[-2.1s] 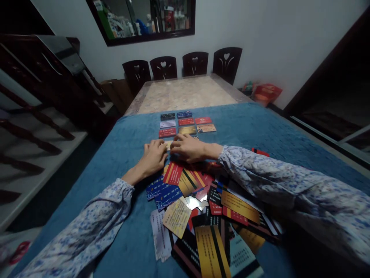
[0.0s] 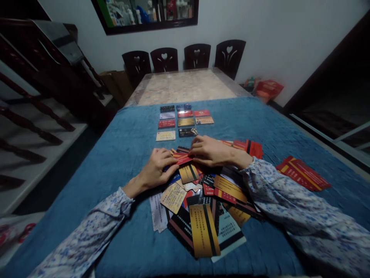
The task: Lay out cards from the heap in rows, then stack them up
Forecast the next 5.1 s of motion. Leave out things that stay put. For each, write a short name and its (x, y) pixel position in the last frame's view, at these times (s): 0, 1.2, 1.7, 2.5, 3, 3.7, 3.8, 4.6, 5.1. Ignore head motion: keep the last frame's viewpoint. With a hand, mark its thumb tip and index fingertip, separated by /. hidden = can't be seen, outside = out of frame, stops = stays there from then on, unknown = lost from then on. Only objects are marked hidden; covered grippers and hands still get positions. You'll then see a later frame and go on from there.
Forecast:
red card with gold stripe: (183, 158) (180, 152) (183, 144) (182, 153) (181, 153) (179, 151) (180, 151) (183, 147) (183, 140)
left hand: (178, 165)/(180, 165) (169, 153)/(175, 153) (171, 153)/(176, 151) (177, 156)/(181, 155) (173, 156)/(177, 154) (168, 155)/(174, 146) (169, 155)/(175, 147) (172, 155)/(177, 139) (174, 148)/(177, 134)
right hand: (191, 160)/(189, 160) (190, 153)/(186, 150) (191, 140)/(188, 140) (184, 154)/(178, 153) (191, 149)/(183, 149) (192, 149)/(185, 148) (190, 148)/(185, 148) (190, 149)/(185, 140) (192, 144)/(186, 133)

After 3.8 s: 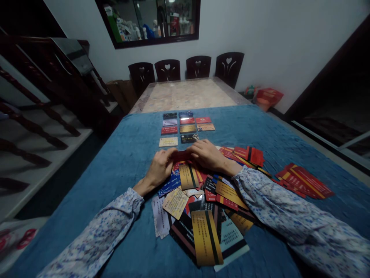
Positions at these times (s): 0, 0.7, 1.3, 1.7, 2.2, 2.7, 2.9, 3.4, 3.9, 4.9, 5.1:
red card with gold stripe: (182, 156) (185, 152) (186, 145) (187, 132) (187, 120) stops
left hand: (172, 160)/(177, 153) (174, 160)/(179, 145) (176, 153)/(180, 139) (178, 139)/(182, 128) (181, 124)/(181, 122) (180, 123)/(182, 121) (181, 123)/(182, 122) (182, 125)/(182, 124) (181, 125)/(182, 124) (182, 132)/(185, 130) (183, 142)/(186, 139)
right hand: (192, 154)/(187, 153) (192, 155)/(187, 146) (194, 150)/(189, 139) (196, 137)/(191, 128) (194, 124)/(192, 120) (194, 122)/(192, 120) (194, 122)/(193, 120) (194, 123)/(192, 122) (195, 124)/(191, 122) (196, 122)/(191, 121) (196, 131)/(194, 133)

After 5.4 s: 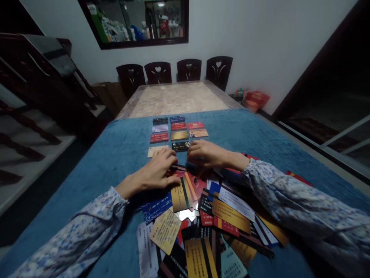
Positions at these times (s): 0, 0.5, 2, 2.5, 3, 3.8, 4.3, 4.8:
gold card with black stripe: (182, 193) (181, 193) (183, 177) (183, 176) (180, 171) (181, 163) (182, 160) (182, 157)
left hand: (181, 180)/(177, 168) (188, 201)/(176, 181) (183, 187)/(178, 188) (178, 186)/(178, 190) (172, 176)/(182, 178) (176, 170)/(181, 162) (174, 167)/(184, 158) (173, 163)/(185, 152)
right hand: (190, 161)/(189, 164) (195, 184)/(177, 186) (192, 178)/(184, 175) (192, 178)/(185, 176) (192, 167)/(184, 168) (192, 162)/(184, 157) (195, 158)/(185, 155) (194, 159)/(184, 152)

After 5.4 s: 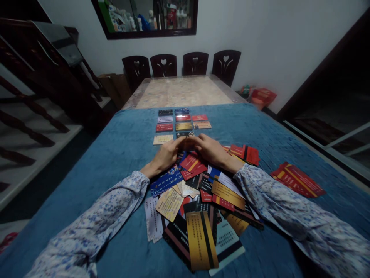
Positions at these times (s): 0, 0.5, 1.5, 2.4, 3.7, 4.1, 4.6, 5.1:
gold card with black stripe: (187, 144) (188, 141) (184, 123) stops
left hand: (176, 149)/(186, 137) (175, 147)/(186, 134) (174, 131)/(181, 117) (176, 128)/(178, 127) (177, 131)/(177, 130) (176, 131)/(178, 129) (176, 129)/(179, 127) (174, 133)/(177, 128)
right hand: (196, 147)/(186, 139) (197, 147)/(187, 135) (191, 130)/(186, 119) (190, 130)/(189, 125) (193, 130)/(190, 127) (192, 130)/(189, 127) (191, 129)/(190, 125) (201, 132)/(197, 126)

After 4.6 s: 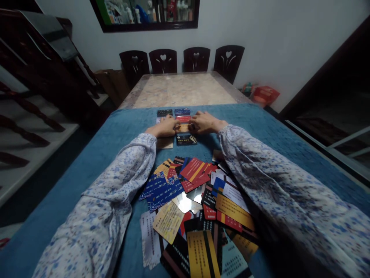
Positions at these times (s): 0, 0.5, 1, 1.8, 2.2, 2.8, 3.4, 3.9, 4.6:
red card with gold stripe: (194, 171) (194, 171) (194, 171) (193, 167) (190, 166) (189, 166) (190, 166) (190, 164) (185, 158)
left hand: (175, 132)/(179, 129) (174, 137)/(177, 130) (185, 163)/(187, 155) (188, 174)/(188, 169) (190, 174)/(185, 170) (187, 175)/(182, 169) (187, 174)/(181, 173) (185, 171)/(179, 172) (175, 161)/(180, 160)
right hand: (192, 131)/(191, 127) (202, 135)/(198, 128) (204, 154)/(195, 147) (199, 171)/(189, 165) (195, 170)/(193, 164) (199, 167)/(194, 164) (199, 167)/(195, 165) (199, 166)/(194, 166) (200, 158)/(191, 154)

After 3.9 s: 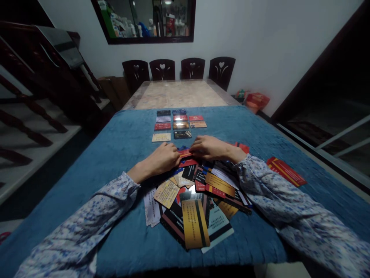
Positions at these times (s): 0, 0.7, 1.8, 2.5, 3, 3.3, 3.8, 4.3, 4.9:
red card with gold stripe: (185, 154) (181, 149) (182, 144) (183, 142) (174, 131) (165, 126) (164, 124) (163, 127) (163, 127)
left hand: (181, 158)/(176, 161) (172, 150)/(177, 151) (171, 149)/(180, 142) (172, 146)/(181, 139) (164, 138)/(170, 126) (159, 133)/(164, 121) (157, 129)/(160, 125) (158, 131)/(160, 129) (157, 132)/(160, 131)
right hand: (193, 155)/(189, 156) (194, 149)/(186, 146) (191, 145)/(184, 140) (192, 143)/(186, 137) (184, 132)/(177, 126) (176, 131)/(171, 122) (171, 127)/(170, 125) (171, 130)/(170, 126) (171, 130)/(169, 129)

